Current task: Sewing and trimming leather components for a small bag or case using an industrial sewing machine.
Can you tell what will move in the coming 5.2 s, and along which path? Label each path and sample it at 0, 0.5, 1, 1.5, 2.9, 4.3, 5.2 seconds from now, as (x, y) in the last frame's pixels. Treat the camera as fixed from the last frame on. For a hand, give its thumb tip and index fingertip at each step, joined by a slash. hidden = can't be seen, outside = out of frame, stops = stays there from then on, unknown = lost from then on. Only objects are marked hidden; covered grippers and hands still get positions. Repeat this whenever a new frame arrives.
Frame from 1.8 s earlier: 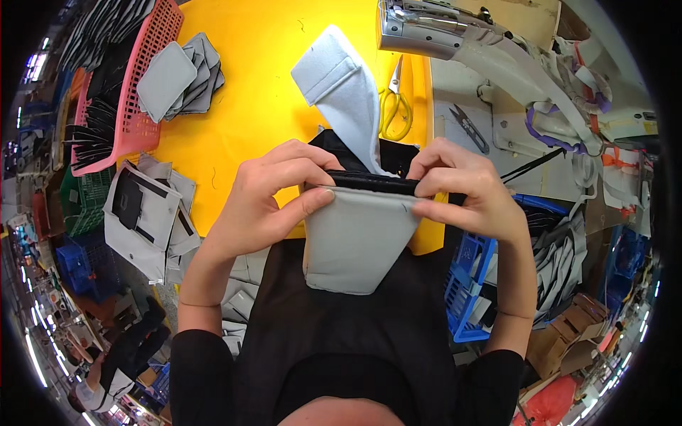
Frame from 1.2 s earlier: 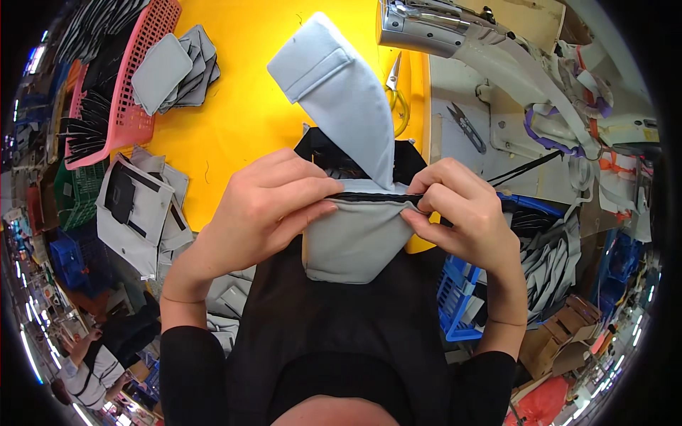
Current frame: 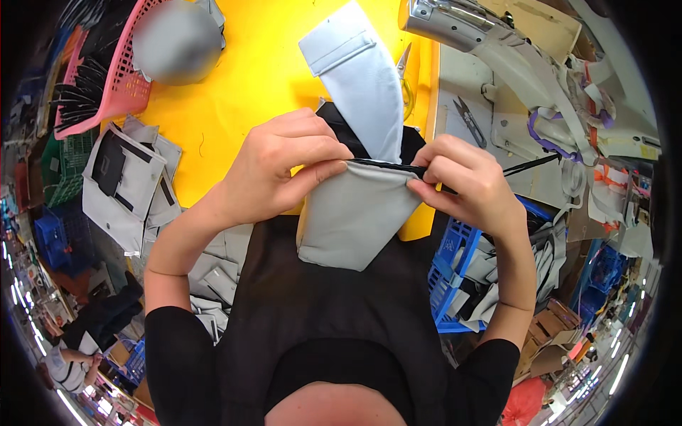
grey leather pouch with black lining and flap: (357, 186) (364, 195) (360, 215) (361, 214) (357, 181) (317, 4) outside
left hand: (334, 168)/(339, 163) (334, 185)/(338, 186) (343, 264)/(354, 264) (348, 264)/(355, 266) (335, 150)/(340, 144) outside outside
right hand: (417, 182)/(432, 180) (426, 194)/(432, 192) (434, 213)/(433, 226) (434, 212)/(434, 224) (410, 158)/(412, 156) (422, 22)/(409, 29) (371, 19)/(373, 14)

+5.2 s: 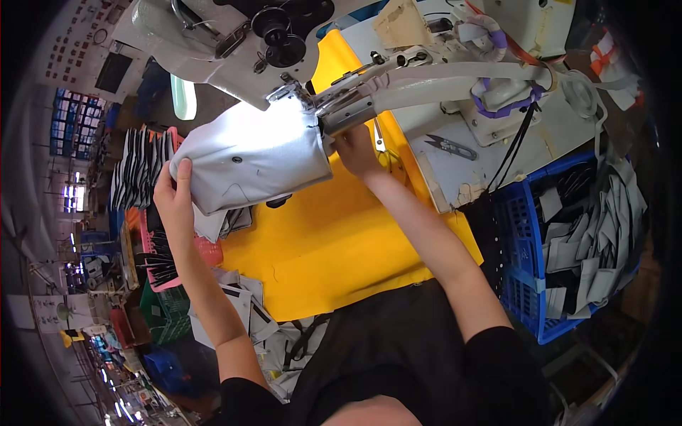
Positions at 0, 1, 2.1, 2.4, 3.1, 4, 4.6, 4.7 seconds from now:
grey leather pouch with black lining and flap: (254, 154) (252, 154) (224, 125) (222, 121) (226, 160) (232, 159) stops
left hand: (186, 164)/(188, 166) (193, 153)/(197, 161) (315, 148)/(311, 118) (302, 145)/(304, 119) (303, 165)/(305, 150) (318, 157)/(323, 131) (319, 151)/(319, 126) (318, 152)/(317, 128)
right hand: (327, 127)/(327, 121) (317, 173)/(314, 160) (318, 159)/(313, 160) (317, 161)/(316, 166) (323, 137)/(330, 129) (316, 166)/(316, 157) (318, 161)/(316, 148) (318, 162)/(316, 149)

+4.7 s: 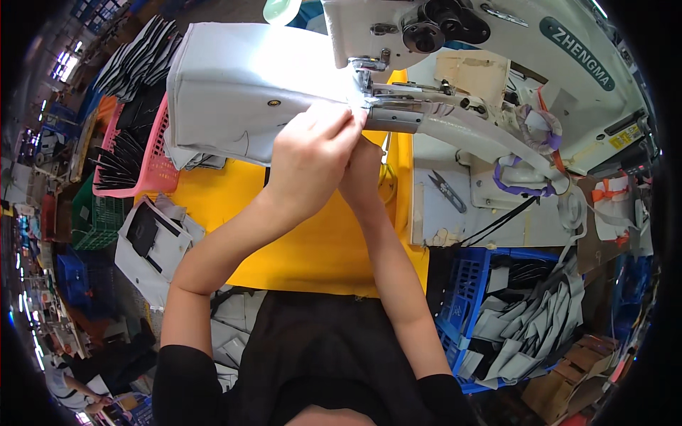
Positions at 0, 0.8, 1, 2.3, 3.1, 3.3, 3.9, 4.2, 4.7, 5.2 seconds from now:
grey leather pouch with black lining and flap: (256, 94) (259, 105) (261, 105) (269, 109) (277, 90) (275, 79) (273, 78) (274, 86) (276, 97) (276, 95)
left hand: (348, 135)/(362, 112) (353, 134)/(362, 112) (368, 152)/(376, 135) (342, 132)/(346, 152) (286, 140)/(284, 133) (298, 107)/(300, 116) (315, 110)/(304, 113) (336, 110)/(334, 115) (348, 120)/(348, 120) (330, 126)/(337, 126)
right hand: (330, 142)/(334, 130) (342, 147)/(341, 141) (363, 140)/(363, 151) (368, 169)/(367, 162) (370, 131)/(371, 130) (363, 149)/(365, 147) (351, 144)/(356, 137) (365, 124)/(366, 119) (368, 130)/(366, 127) (372, 132)/(370, 122)

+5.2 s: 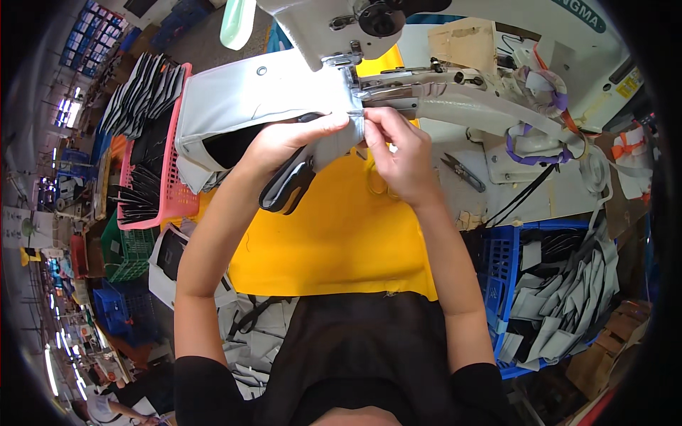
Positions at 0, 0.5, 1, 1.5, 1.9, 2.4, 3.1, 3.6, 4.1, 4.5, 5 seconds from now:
grey leather pouch with black lining and flap: (269, 109) (263, 110) (279, 114) (270, 118) (270, 117) (264, 106) (264, 85) (257, 99) (271, 114) (260, 122) (268, 112)
left hand: (328, 128)/(336, 127) (342, 114)/(340, 110) (327, 109)/(338, 118) (338, 113)/(346, 124) (356, 118)/(352, 127) (354, 110)/(352, 118) (344, 114)/(333, 120) (355, 98)/(340, 104) (285, 131)/(282, 119) (320, 164)/(345, 144) (298, 145)/(331, 125)
right hand: (371, 126)/(366, 117) (363, 120)/(362, 105) (359, 135)/(361, 119) (363, 128)/(359, 120) (376, 122)/(370, 121) (375, 107)/(367, 113) (342, 138)/(351, 140) (342, 141)/(348, 147) (352, 141)/(354, 152) (347, 140)/(354, 145) (342, 138)/(351, 146)

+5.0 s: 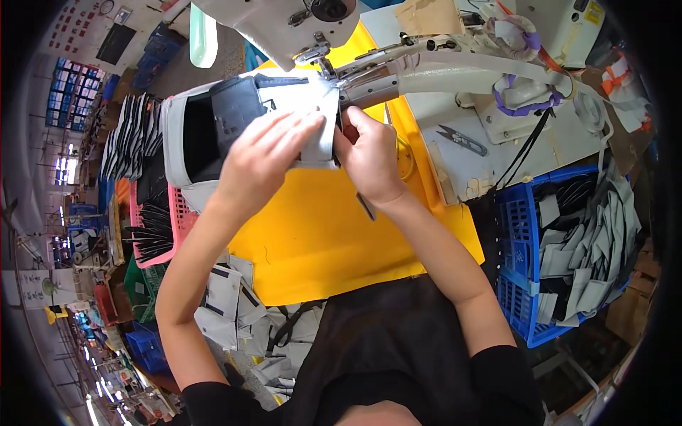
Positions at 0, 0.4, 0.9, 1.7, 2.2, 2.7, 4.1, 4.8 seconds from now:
left hand: (291, 147)/(319, 121) (295, 139)/(330, 111) (287, 127)/(331, 102) (313, 150)/(316, 134) (304, 143)/(305, 137) (317, 148)/(323, 139) (287, 137)/(292, 115) (330, 116)/(312, 116)
right hand: (333, 132)/(343, 137) (335, 125)/(343, 139) (379, 148)/(374, 143) (341, 146)/(355, 133) (350, 131)/(354, 134) (366, 133)/(362, 134) (349, 133)/(359, 129) (403, 180)/(406, 167)

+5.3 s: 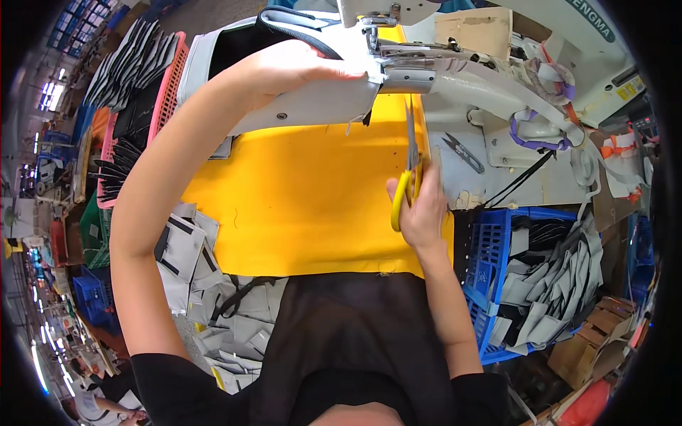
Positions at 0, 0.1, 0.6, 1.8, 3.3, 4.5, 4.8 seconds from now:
grey leather pouch with black lining and flap: (286, 80) (287, 78) (289, 75) (288, 71) (271, 64) (286, 108) (289, 88)
yellow-handled scissors: (411, 167) (404, 149) (398, 167) (392, 171) stops
left hand: (367, 82)/(342, 81) (367, 80)/(341, 82) (335, 102)/(315, 87) (357, 86)/(342, 88) (363, 85)/(340, 78) (333, 57)/(325, 50) (310, 134)/(313, 113)
right hand: (387, 183)/(410, 177) (382, 163)/(408, 156) (385, 177)/(400, 178) (375, 92)/(377, 89) (351, 107)/(355, 113) (385, 101)/(386, 117) (389, 126)/(389, 135)

